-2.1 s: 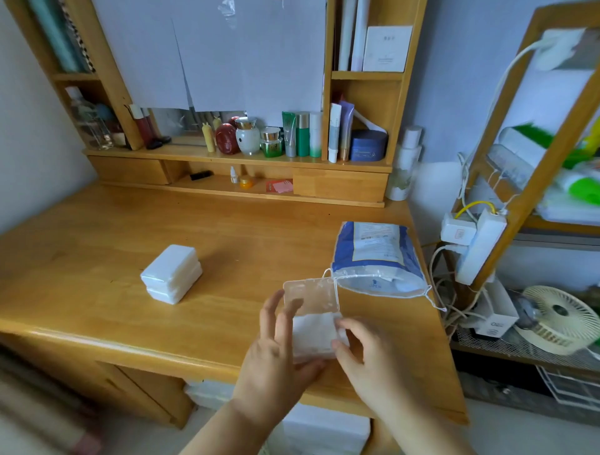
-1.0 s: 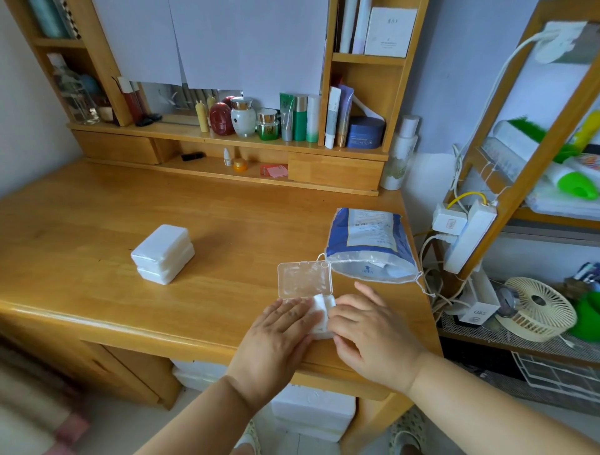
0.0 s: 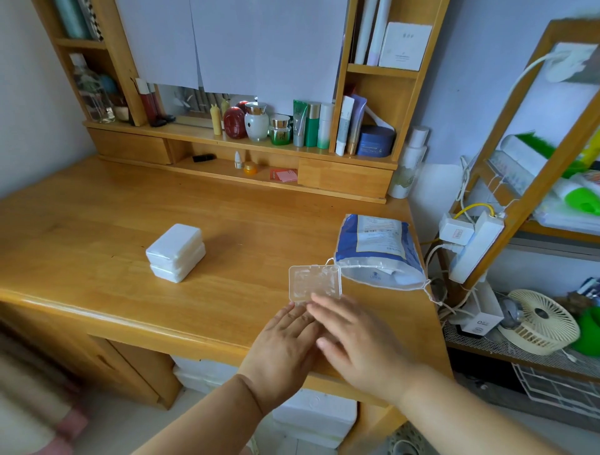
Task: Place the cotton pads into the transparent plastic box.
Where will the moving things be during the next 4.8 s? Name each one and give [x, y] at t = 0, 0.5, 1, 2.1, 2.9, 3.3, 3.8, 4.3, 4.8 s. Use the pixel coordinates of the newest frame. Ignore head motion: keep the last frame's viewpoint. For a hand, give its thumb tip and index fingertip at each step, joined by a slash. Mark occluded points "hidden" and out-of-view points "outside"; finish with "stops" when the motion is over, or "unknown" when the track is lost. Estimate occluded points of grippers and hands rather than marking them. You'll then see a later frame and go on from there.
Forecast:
clear hinged plastic box with cotton pads: [315, 291] [313, 304] [314, 304] [314, 305] [331, 324] [349, 320] [392, 371] [390, 402] [385, 418]
left hand: [318, 342]/[325, 319] [275, 327]/[292, 314] [270, 320]/[294, 320] [262, 307]/[269, 295] [327, 348]/[313, 316] [347, 336]/[346, 308] [416, 401]/[391, 332] [424, 432]/[403, 376] outside/[397, 374]
right hand: [318, 339]/[310, 310] [308, 353]/[303, 323] [309, 350]/[301, 317] [310, 350]/[302, 323] [344, 346]/[359, 334] [351, 326]/[363, 282] [439, 365]/[383, 312] [433, 386]/[384, 367] [450, 393]/[388, 325]

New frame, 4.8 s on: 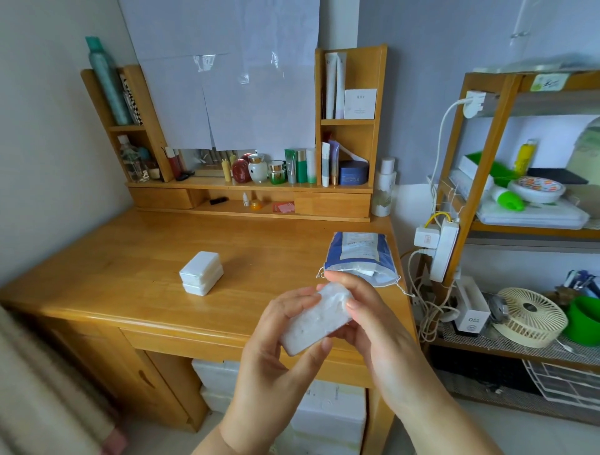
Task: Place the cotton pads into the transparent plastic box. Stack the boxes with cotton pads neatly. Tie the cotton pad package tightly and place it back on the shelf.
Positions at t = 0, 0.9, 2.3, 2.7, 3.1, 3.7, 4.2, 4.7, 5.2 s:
clear hinged plastic box with cotton pads: [317, 319] [320, 318] [298, 350] [229, 316] [201, 250] [198, 261] [174, 224] [165, 202] [163, 201]
stack of two white filled plastic boxes: [202, 273] [202, 273] [202, 273] [202, 273] [202, 273] [207, 275] [173, 238] [163, 213] [166, 214]
left hand: [333, 336]/[322, 296] [310, 307]/[317, 299] [311, 369]/[293, 346] [237, 324]/[222, 318] [206, 257]/[196, 249] [181, 264]/[181, 279] [146, 223]/[153, 225] [146, 194]/[156, 204] [137, 200]/[143, 212]
right hand: [345, 300]/[321, 276] [347, 299]/[317, 286] [312, 335]/[303, 305] [320, 324]/[313, 317] [266, 273]/[260, 269] [206, 244]/[206, 253] [187, 232]/[179, 231] [172, 203]/[174, 210] [178, 196]/[182, 204]

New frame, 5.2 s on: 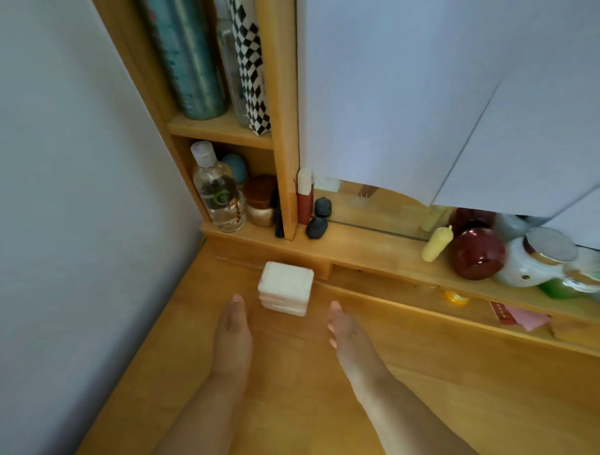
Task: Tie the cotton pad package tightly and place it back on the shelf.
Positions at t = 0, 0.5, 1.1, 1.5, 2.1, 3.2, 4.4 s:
left hand: [241, 294]/[244, 296] outside outside unknown
right hand: [333, 301]/[325, 296] outside outside unknown

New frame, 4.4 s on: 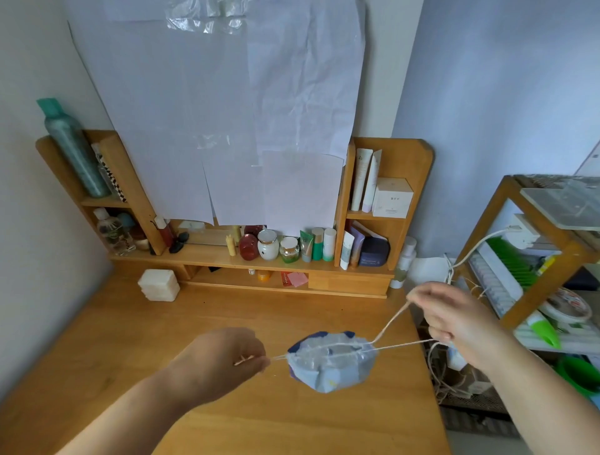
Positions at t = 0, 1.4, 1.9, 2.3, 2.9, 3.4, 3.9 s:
blue and white drawstring cotton pad bag: [331, 361] [415, 363] [419, 378] outside outside outside outside
left hand: [270, 353]/[261, 369] [391, 286]/[386, 313] [452, 294]/[452, 307] outside/[532, 436] outside outside outside
right hand: [411, 296]/[406, 297] [431, 279]/[432, 304] [415, 311]/[411, 336] [510, 348]/[496, 368] outside outside outside

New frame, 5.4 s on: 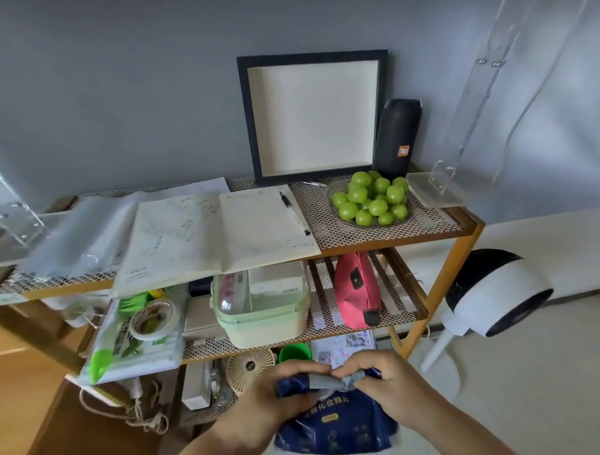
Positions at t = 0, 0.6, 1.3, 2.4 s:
blue and white drawstring cotton pad bag: [333, 413] [344, 382] [327, 353] [320, 279]
left hand: [322, 402]/[330, 373] [326, 360]/[325, 355] [324, 370]/[335, 351] [337, 314]/[326, 282]
right hand: [348, 375]/[328, 374] [351, 352]/[344, 344] [364, 317]/[351, 291] [364, 304]/[353, 302]

